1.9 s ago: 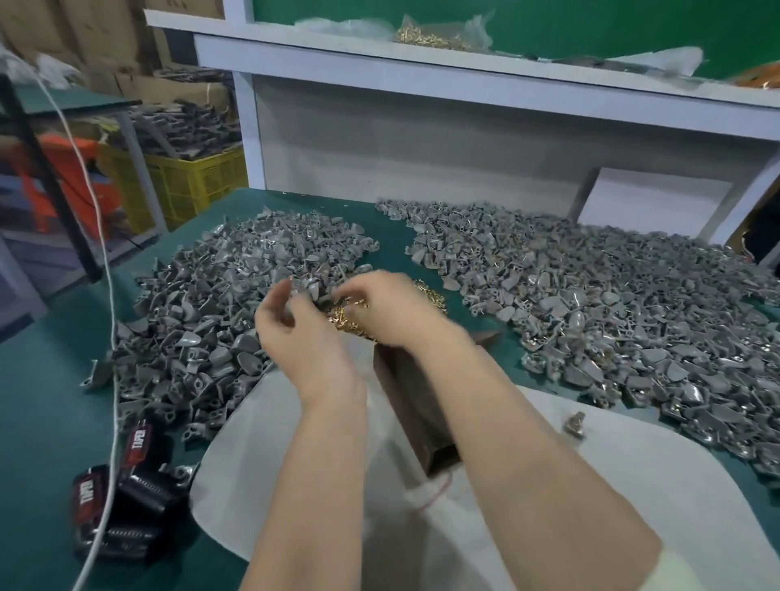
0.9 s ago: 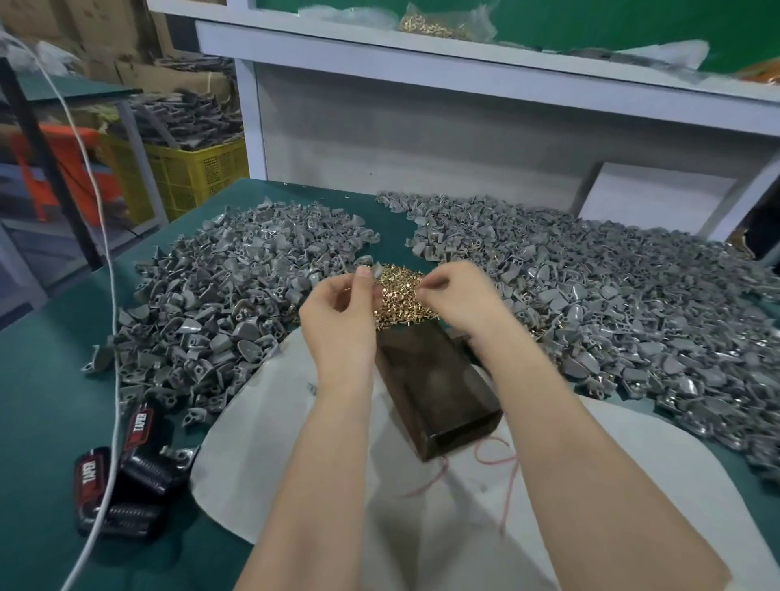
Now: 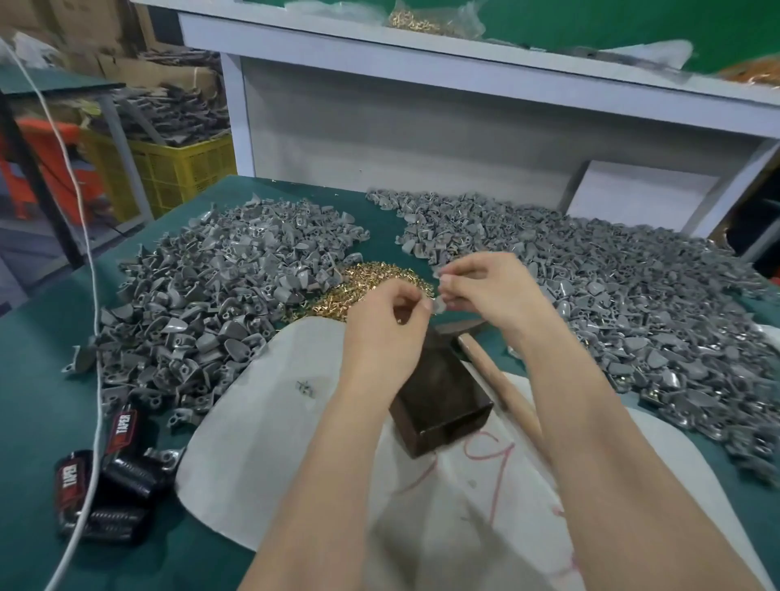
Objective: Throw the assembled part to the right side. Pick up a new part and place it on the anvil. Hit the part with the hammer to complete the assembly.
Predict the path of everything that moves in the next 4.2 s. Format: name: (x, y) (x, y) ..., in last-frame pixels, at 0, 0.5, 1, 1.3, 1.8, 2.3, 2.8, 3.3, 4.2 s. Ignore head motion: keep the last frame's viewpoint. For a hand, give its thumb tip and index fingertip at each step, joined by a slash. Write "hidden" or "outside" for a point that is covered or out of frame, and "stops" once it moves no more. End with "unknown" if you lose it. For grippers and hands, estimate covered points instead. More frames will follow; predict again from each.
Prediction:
hammer with wooden handle: (502, 385) (502, 385) hidden hidden hidden hidden hidden (514, 408) (529, 367)
small gray plastic part: (436, 303) (438, 341) (431, 340) (432, 340) (432, 341) (432, 344) (427, 339) (436, 340) (426, 341)
left hand: (426, 299)/(428, 302) (423, 333)/(430, 334) (422, 333)/(426, 332) (406, 335)/(411, 343) (429, 333)/(430, 341) (426, 332)/(428, 337) (421, 332)/(423, 337) (424, 336)/(426, 339) (420, 336)/(419, 339)
right hand: (444, 281)/(434, 276) (452, 324)/(441, 322) (449, 328)/(437, 322) (447, 323)/(431, 321) (434, 329)/(431, 333) (437, 325)/(435, 331) (434, 323)/(432, 332) (487, 367)/(498, 380) (485, 333)/(460, 295)

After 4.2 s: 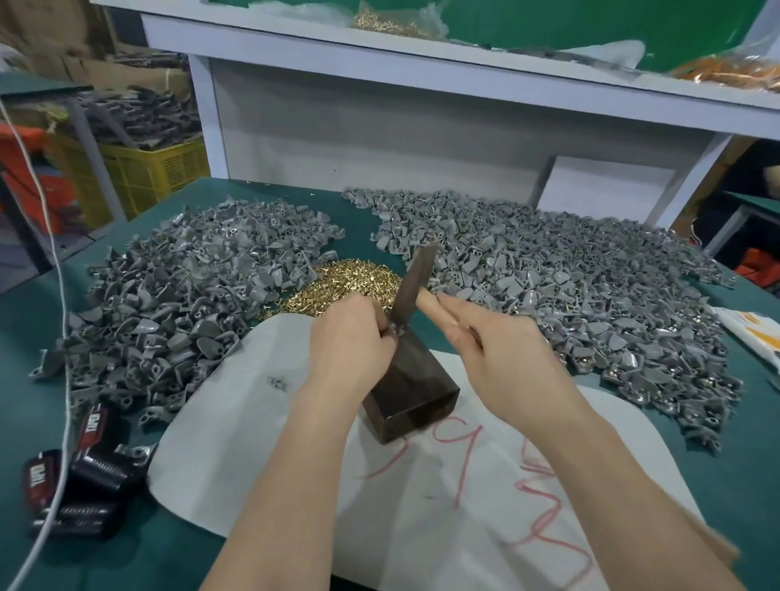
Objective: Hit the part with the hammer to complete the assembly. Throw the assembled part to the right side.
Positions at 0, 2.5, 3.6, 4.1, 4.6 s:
hammer with wooden handle: (487, 349) hidden (435, 331) stops
small gray plastic part: hidden (341, 256) (317, 244) (329, 249) (350, 257)
left hand: (390, 326)/(389, 328) (337, 267)/(335, 247) (311, 249)/(307, 245) (320, 255)/(322, 250) (337, 261)/(339, 257)
right hand: (447, 319)/(424, 284) (338, 260)/(332, 252) (349, 313)/(354, 307) unknown

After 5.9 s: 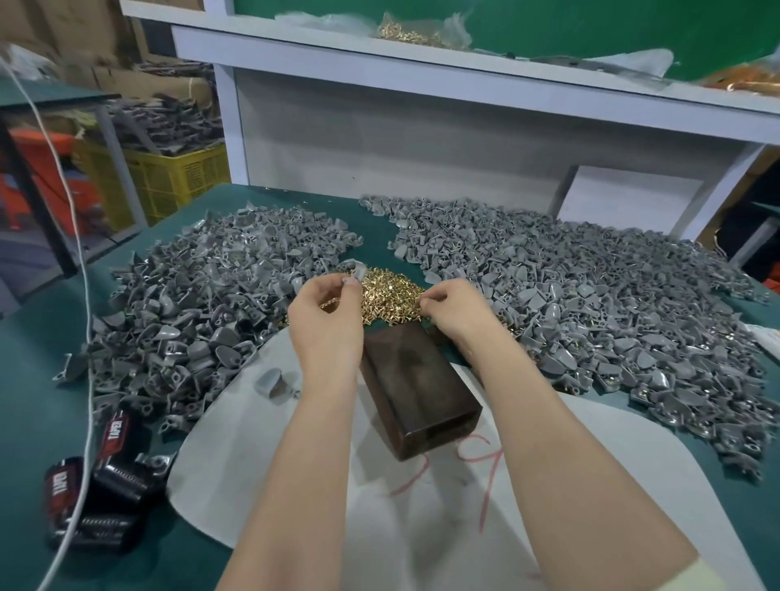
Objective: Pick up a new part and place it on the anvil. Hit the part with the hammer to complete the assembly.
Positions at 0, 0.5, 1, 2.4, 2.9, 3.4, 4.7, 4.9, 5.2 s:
hammer with wooden handle: (469, 352) (469, 352) (469, 352) (469, 352) (469, 352) (469, 352) (469, 352) (469, 352) (515, 415)
small gray plastic part: (355, 271) (367, 276) (377, 281) (424, 338) (425, 339) (425, 341) (420, 340) (429, 342) (428, 340)
left hand: (350, 276)/(354, 275) (356, 281)/(362, 276) (368, 283)/(372, 282) (407, 335)/(416, 335) (403, 337)/(411, 345) (417, 334)/(419, 338) stops
right hand: (420, 301)/(414, 303) (397, 319)/(405, 309) (398, 299)/(404, 304) (439, 326)/(429, 317) (440, 323)/(428, 318) (435, 325)/(424, 329) (428, 328)/(426, 332) (449, 320)/(443, 314) (477, 390)/(503, 392)

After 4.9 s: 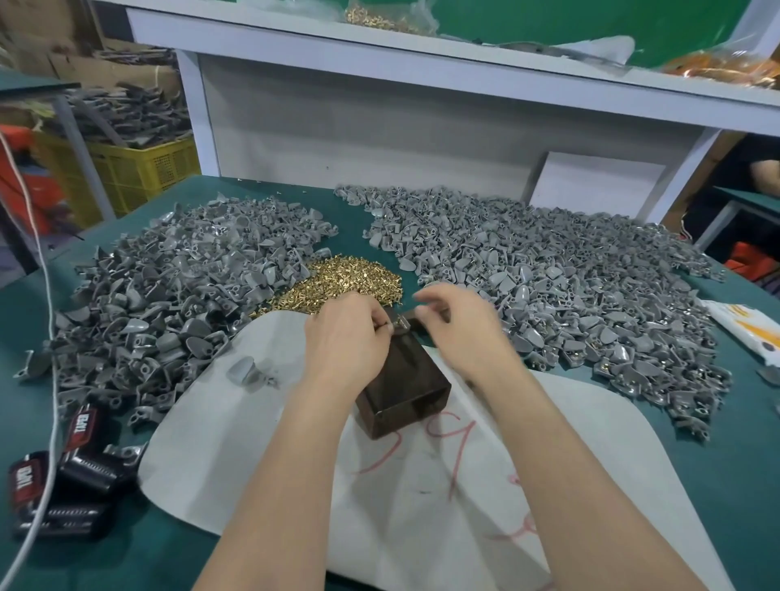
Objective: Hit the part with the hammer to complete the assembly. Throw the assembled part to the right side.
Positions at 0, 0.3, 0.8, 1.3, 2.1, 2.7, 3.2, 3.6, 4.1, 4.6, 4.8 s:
hammer with wooden handle: (473, 384) (471, 385) (486, 324) (489, 314) (477, 337) (466, 373) (462, 368) (457, 362) stops
small gray plastic part: (245, 372) (245, 372) (245, 372) (245, 372) (245, 372) (245, 372) (245, 372) (320, 330) (402, 284) (319, 255) (309, 256)
left hand: (386, 319)/(391, 324) (385, 320)/(389, 325) (377, 319)/(381, 324) (378, 318)/(379, 329) (380, 318)/(379, 322) (393, 304)/(400, 304) (325, 239)/(328, 213) (286, 236)/(278, 203) (414, 293)/(413, 273) (306, 259)/(307, 245) (297, 260)/(298, 254)
right hand: (420, 304)/(414, 298) (449, 370)/(473, 371) (447, 306)/(437, 267) (446, 307)/(422, 248) (447, 322)/(426, 275) (433, 299)/(430, 293) (348, 279)/(347, 243) unknown

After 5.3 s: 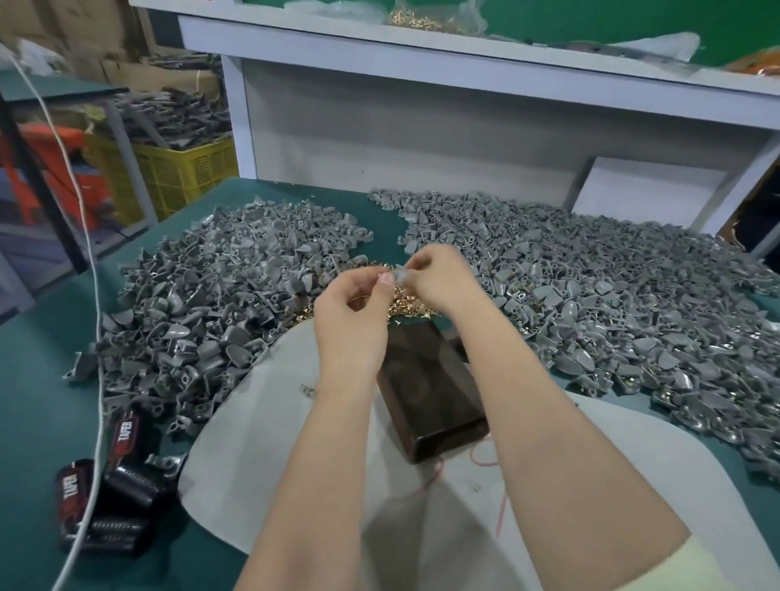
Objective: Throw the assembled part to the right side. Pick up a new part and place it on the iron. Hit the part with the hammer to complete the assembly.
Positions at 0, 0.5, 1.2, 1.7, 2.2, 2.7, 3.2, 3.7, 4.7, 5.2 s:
hammer with wooden handle: (534, 403) (534, 403) (534, 403) (534, 403) (560, 367) (597, 353) (573, 362) (534, 381) (520, 406) (520, 406)
small gray plastic part: (397, 275) (444, 346) (437, 341) (438, 337) (437, 340) (436, 338) (434, 340) (435, 338) hidden hidden
left hand: (387, 273)/(392, 272) (433, 338)/(438, 343) (427, 337)/(432, 337) (432, 336)/(433, 344) (426, 337)/(428, 340) (424, 337)/(426, 342) (421, 337)/(423, 343) (425, 335)/(427, 338) (328, 254)/(326, 221) (288, 262)/(283, 224)
right hand: (402, 274)/(400, 281) (451, 326)/(446, 329) (454, 329)/(442, 317) (453, 323)/(446, 320) (506, 334)/(512, 342) (518, 305)/(500, 263) (512, 314)/(494, 277) (492, 327)/(479, 316) (335, 284)/(326, 278) unknown

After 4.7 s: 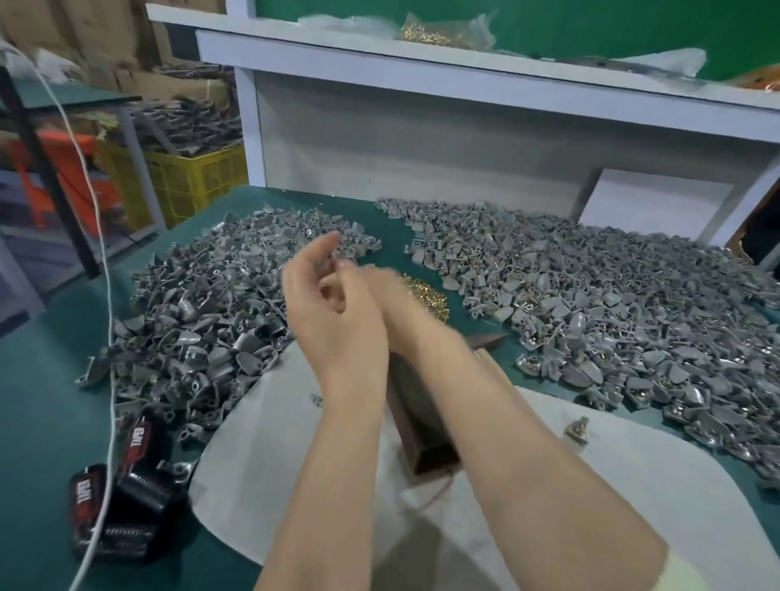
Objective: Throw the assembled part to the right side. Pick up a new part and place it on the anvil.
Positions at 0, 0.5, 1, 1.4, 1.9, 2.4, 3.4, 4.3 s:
small gray plastic part: hidden hidden (389, 262) (449, 298) (375, 267) (372, 267) (358, 275) (284, 265)
left hand: (340, 264)/(339, 232) (302, 272)/(298, 234) (387, 274)/(387, 252) (444, 300)/(442, 286) (366, 268)/(366, 270) (362, 274)/(367, 272) (352, 279)/(354, 279) (286, 268)/(282, 270)

